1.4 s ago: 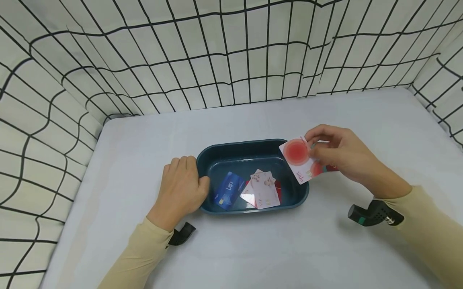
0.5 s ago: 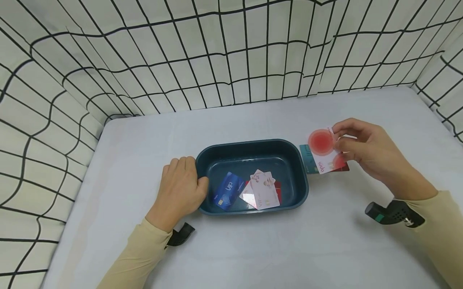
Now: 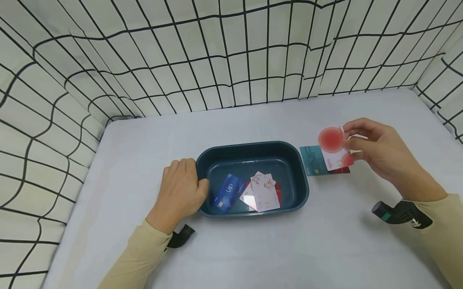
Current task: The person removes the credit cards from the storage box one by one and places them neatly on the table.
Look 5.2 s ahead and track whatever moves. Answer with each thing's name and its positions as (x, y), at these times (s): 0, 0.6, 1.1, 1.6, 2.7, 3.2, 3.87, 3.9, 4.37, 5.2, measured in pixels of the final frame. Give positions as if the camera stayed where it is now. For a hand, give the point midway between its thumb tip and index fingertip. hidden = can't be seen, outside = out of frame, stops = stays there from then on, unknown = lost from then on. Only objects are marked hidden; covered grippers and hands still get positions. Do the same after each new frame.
white card with red circles: (336, 148) (356, 144) (367, 145) (371, 148) (369, 154) (368, 156) (367, 157) (367, 157) (367, 157) (357, 159)
right hand: (332, 135) (348, 132) (352, 133) (356, 136) (352, 143) (351, 145) (351, 147) (351, 147) (352, 146) (355, 143)

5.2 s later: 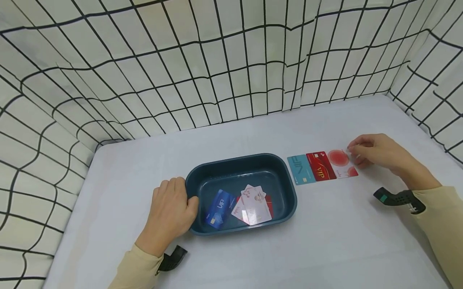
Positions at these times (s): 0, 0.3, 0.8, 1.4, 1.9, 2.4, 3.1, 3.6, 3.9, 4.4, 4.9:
right hand: (338, 148) (334, 146) (320, 145) (297, 152) (278, 161) (264, 168) (247, 176) (243, 180) (244, 181) stops

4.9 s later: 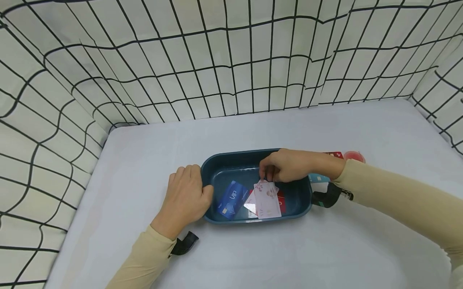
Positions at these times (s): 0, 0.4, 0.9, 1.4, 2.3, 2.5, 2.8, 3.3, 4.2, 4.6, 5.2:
right hand: (260, 178) (260, 180) (254, 180) (251, 188) (249, 187) (248, 189) (249, 189) (247, 191) (248, 193) (248, 191) (249, 185)

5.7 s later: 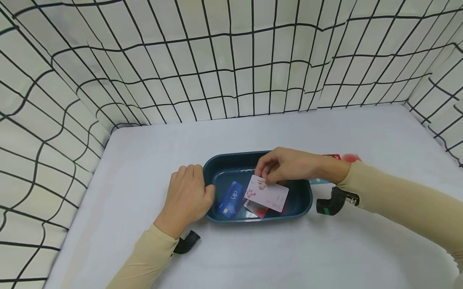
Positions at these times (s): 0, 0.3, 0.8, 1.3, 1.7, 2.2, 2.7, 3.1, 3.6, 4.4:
pale pink floral card: (266, 193) (270, 193) (277, 188) (284, 184) (290, 182) (296, 177) (305, 172) (315, 169) (325, 169) (342, 167)
right hand: (252, 180) (256, 179) (264, 173) (271, 168) (276, 166) (283, 161) (293, 157) (304, 155) (316, 155) (335, 154)

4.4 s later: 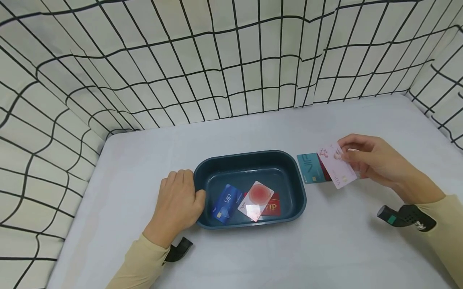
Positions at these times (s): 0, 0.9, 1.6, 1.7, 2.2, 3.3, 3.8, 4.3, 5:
pale pink floral card: (337, 165) (352, 157) (363, 151) (364, 150) (371, 151) (379, 158) stops
right hand: (329, 152) (345, 145) (354, 140) (355, 140) (361, 141) (369, 146) stops

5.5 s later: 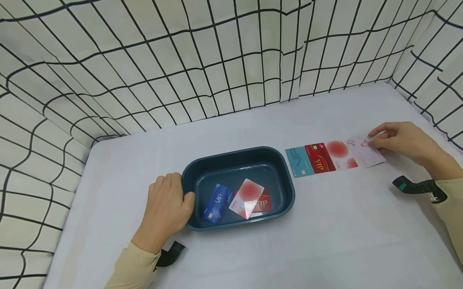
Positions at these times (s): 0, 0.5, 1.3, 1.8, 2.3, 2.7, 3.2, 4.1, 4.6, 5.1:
pale pink floral card: (366, 151) (363, 151) (362, 151) (351, 153) stops
right hand: (359, 140) (358, 140) (358, 136) (358, 133) (339, 134) (320, 143) (297, 152) (255, 171) (240, 180) (232, 192)

